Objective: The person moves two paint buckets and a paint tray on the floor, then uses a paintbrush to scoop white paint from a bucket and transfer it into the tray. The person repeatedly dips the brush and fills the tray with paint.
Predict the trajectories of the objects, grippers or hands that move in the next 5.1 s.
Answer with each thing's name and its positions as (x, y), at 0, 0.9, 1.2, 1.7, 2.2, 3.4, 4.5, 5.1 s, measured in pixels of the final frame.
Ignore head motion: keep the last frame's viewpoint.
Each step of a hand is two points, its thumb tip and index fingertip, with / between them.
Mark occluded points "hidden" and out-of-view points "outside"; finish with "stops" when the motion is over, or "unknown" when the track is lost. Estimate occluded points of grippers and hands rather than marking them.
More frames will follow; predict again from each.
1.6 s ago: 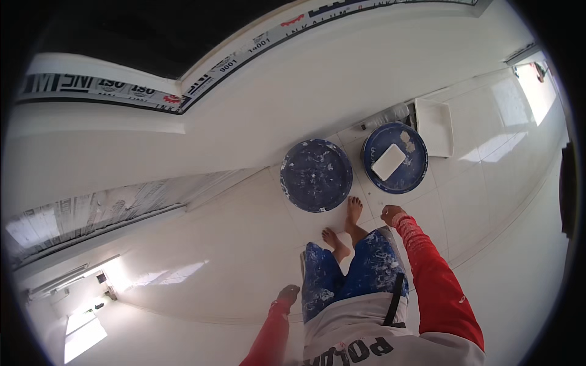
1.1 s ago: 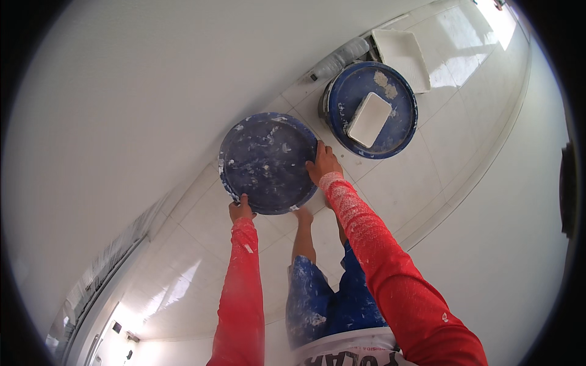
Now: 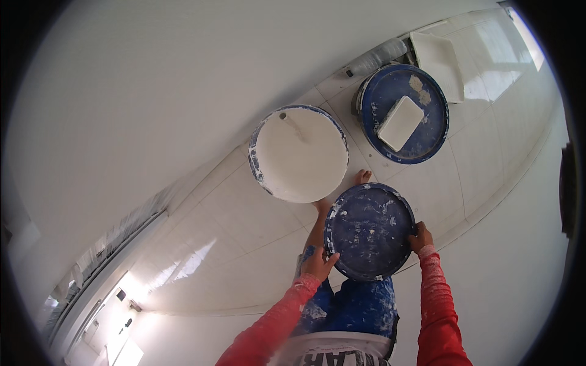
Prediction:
paint-spattered blue bucket lid: (370, 231) (460, 157) (450, 118) (422, 117) stops
small white rectangular paint tray: (400, 124) (400, 133) (388, 133) (315, 242) (354, 305) (274, 245) (247, 237) (243, 199)
wide paint-covered paintbrush: hidden hidden hidden hidden hidden (303, 134) (301, 153) (301, 165)
left hand: (338, 255)/(325, 257) (387, 148)/(372, 136) (380, 151)/(374, 156) (317, 260)/(320, 260) (345, 317)/(345, 317) (253, 248)/(274, 223) (234, 239)/(238, 211) (211, 205)/(219, 179)
right hand: (410, 236)/(417, 226) (444, 201)/(440, 199) (443, 164)/(439, 163) (407, 217)/(412, 211) (377, 308)/(384, 304) (306, 131)/(301, 119) (305, 154)/(302, 150) (303, 165)/(298, 158)

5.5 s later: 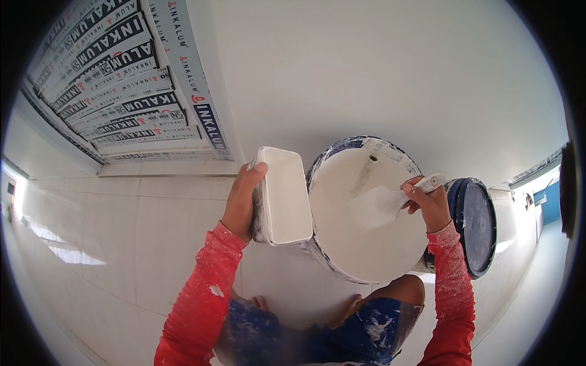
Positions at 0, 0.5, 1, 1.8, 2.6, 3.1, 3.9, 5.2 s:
small white rectangular paint tray: (283, 197) (302, 209) (307, 216) (304, 220) (310, 218) (310, 218) (304, 218) (293, 212)
wide paint-covered paintbrush: (396, 199) (432, 210) (387, 209) (367, 218) (411, 215) (415, 209) (367, 240) (342, 223)
left hand: (254, 160)/(274, 165) (286, 170)/(282, 163) (295, 178)/(289, 174) (296, 184)/(289, 177) (301, 182)/(288, 174) (298, 180)/(287, 175) (289, 180)/(288, 179) (270, 175)/(280, 170)
right hand: (407, 187)/(405, 188) (464, 192)/(454, 193) (425, 186)/(416, 185) (396, 205)/(393, 203) (445, 203)/(437, 201) (445, 234)/(445, 217) (393, 258)/(394, 247) (342, 243)/(335, 209)

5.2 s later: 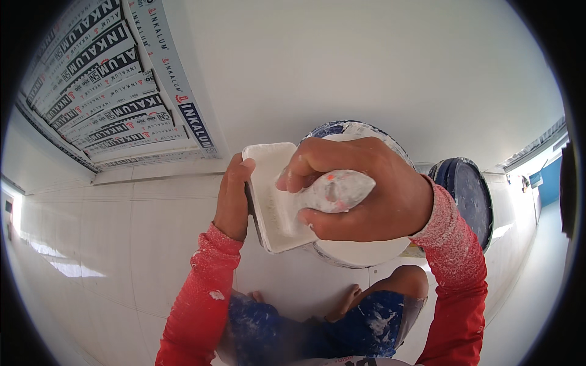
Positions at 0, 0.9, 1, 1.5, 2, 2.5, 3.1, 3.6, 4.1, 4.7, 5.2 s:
small white rectangular paint tray: (276, 198) (266, 197) (266, 198) (264, 193) (260, 191) (256, 193) (254, 192) (258, 191) (263, 191) stops
wide paint-covered paintbrush: (316, 197) (221, 217) (216, 221) (210, 218) (207, 213) (201, 213) (198, 216) (202, 211) (206, 212) (218, 206) (215, 212)
paint-coated stirring pipe: hidden (354, 150) (363, 166) (371, 203) hidden hidden (373, 189) (369, 203) (333, 202) (364, 214) (347, 199)
left hand: (250, 161)/(261, 158) (221, 158)/(245, 157) (218, 156)/(242, 156) (225, 151)/(246, 152) (219, 150)/(245, 149) (214, 152)/(245, 152) (212, 150)/(240, 153) (215, 149)/(242, 149) (214, 146)/(243, 147) (220, 146)/(243, 146) (218, 143)/(247, 143)
right hand: (318, 218)/(307, 182) (347, 179)/(346, 174) (350, 187)/(351, 183) (380, 201)/(378, 197) (355, 218)/(352, 209) (373, 192)/(372, 187) (364, 203)/(362, 198) (357, 205)/(373, 211) (356, 206)/(352, 200) (360, 213)/(367, 220) (368, 200)/(360, 193)

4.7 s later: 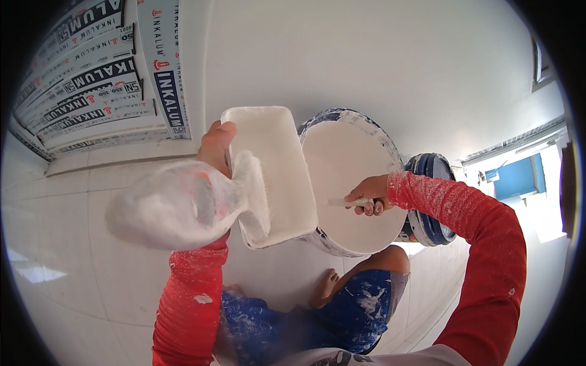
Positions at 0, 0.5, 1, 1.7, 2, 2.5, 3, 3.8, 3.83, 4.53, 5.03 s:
small white rectangular paint tray: (272, 176) (274, 177) (269, 176) (258, 171) (262, 174) (255, 172) (254, 172) (256, 178) (255, 178) (247, 174) (246, 175)
wide paint-covered paintbrush: (215, 200) (211, 208) (208, 208) (198, 191) (196, 196) (187, 194) (190, 186) (192, 195) (191, 195) (174, 193) (170, 196)
paint-coated stirring pipe: (351, 202) (333, 187) (329, 184) (358, 205) (338, 187) (355, 174) (325, 191) (352, 204) (351, 202) (347, 190) (344, 182)
left hand: (222, 124)/(244, 126) (220, 120)/(249, 124) (218, 121)/(247, 124) (208, 124)/(233, 125) (213, 122)/(240, 126) (210, 122)/(238, 126) (209, 126)/(233, 129) (208, 127)/(239, 129) (205, 129)/(236, 130) (201, 128)/(228, 129) (198, 129)/(226, 131)
right hand: (346, 201)/(351, 208) (353, 188)/(345, 181) (351, 178)/(350, 174) (354, 204)/(364, 212) (360, 185)/(354, 178) (379, 166)/(374, 164) (347, 189)/(347, 187) (356, 213)/(362, 212) (357, 214)/(362, 210) (364, 178)/(361, 177) (346, 185)/(356, 179)

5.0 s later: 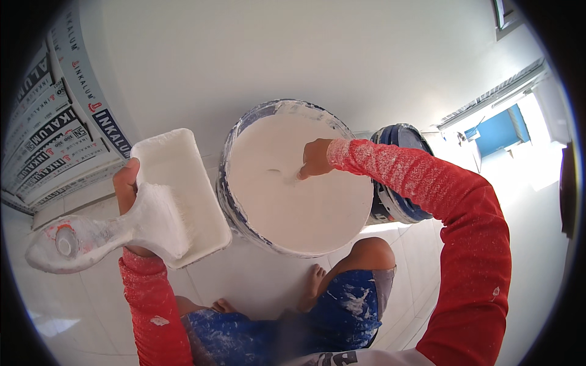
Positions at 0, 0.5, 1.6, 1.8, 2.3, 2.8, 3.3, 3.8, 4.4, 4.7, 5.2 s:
small white rectangular paint tray: (181, 197) (189, 188) (188, 197) (188, 197) (198, 193) (215, 224) (180, 201) (166, 181) (207, 190) (216, 193) (214, 194)
wide paint-covered paintbrush: (117, 232) (120, 211) (127, 214) (127, 215) (145, 211) (208, 158) (326, 145) (263, 213) (336, 162) (354, 150) (272, 180)
paint-coated stirring pipe: (299, 177) (322, 193) (277, 148) (274, 156) (280, 138) stops
left hand: (126, 164)/(154, 158) (134, 157)/(161, 146) (134, 161)/(163, 152) (135, 161)/(164, 153) (148, 165)/(171, 156) (161, 170)/(175, 165) (133, 169)/(164, 164) (114, 160)/(168, 141) (162, 149)/(187, 145) (177, 156)/(188, 157) (178, 157)/(192, 161)
right hand: (303, 179)/(315, 170) (330, 194)/(347, 197) (290, 137)/(289, 138) (283, 148)/(283, 149) (282, 148)/(274, 137) (206, 185)/(213, 169) (336, 129)/(324, 129) (269, 222)/(261, 218) (347, 151)/(339, 150) (387, 121)/(373, 118) (291, 167)/(283, 160)

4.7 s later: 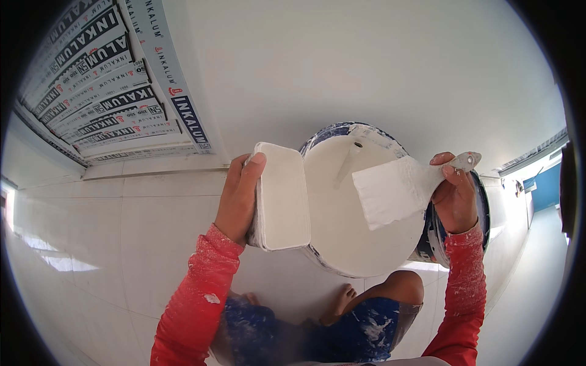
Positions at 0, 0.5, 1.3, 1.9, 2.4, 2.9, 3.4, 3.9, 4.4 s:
wide paint-covered paintbrush: (414, 185) (335, 197) (404, 191) (333, 215) (346, 217) (386, 209) (341, 227) (388, 205) (392, 180)
left hand: (252, 156)/(261, 158) (253, 157)/(264, 162) (260, 155)/(263, 163) (267, 155)/(261, 159) stops
right hand: (448, 163)/(436, 157) (353, 190)/(348, 181) (433, 194)/(425, 185) (347, 231)/(342, 217) (374, 231)/(374, 217) (412, 212)/(406, 202) (338, 235)/(330, 233) (389, 218)/(386, 200) (424, 171)/(418, 152)

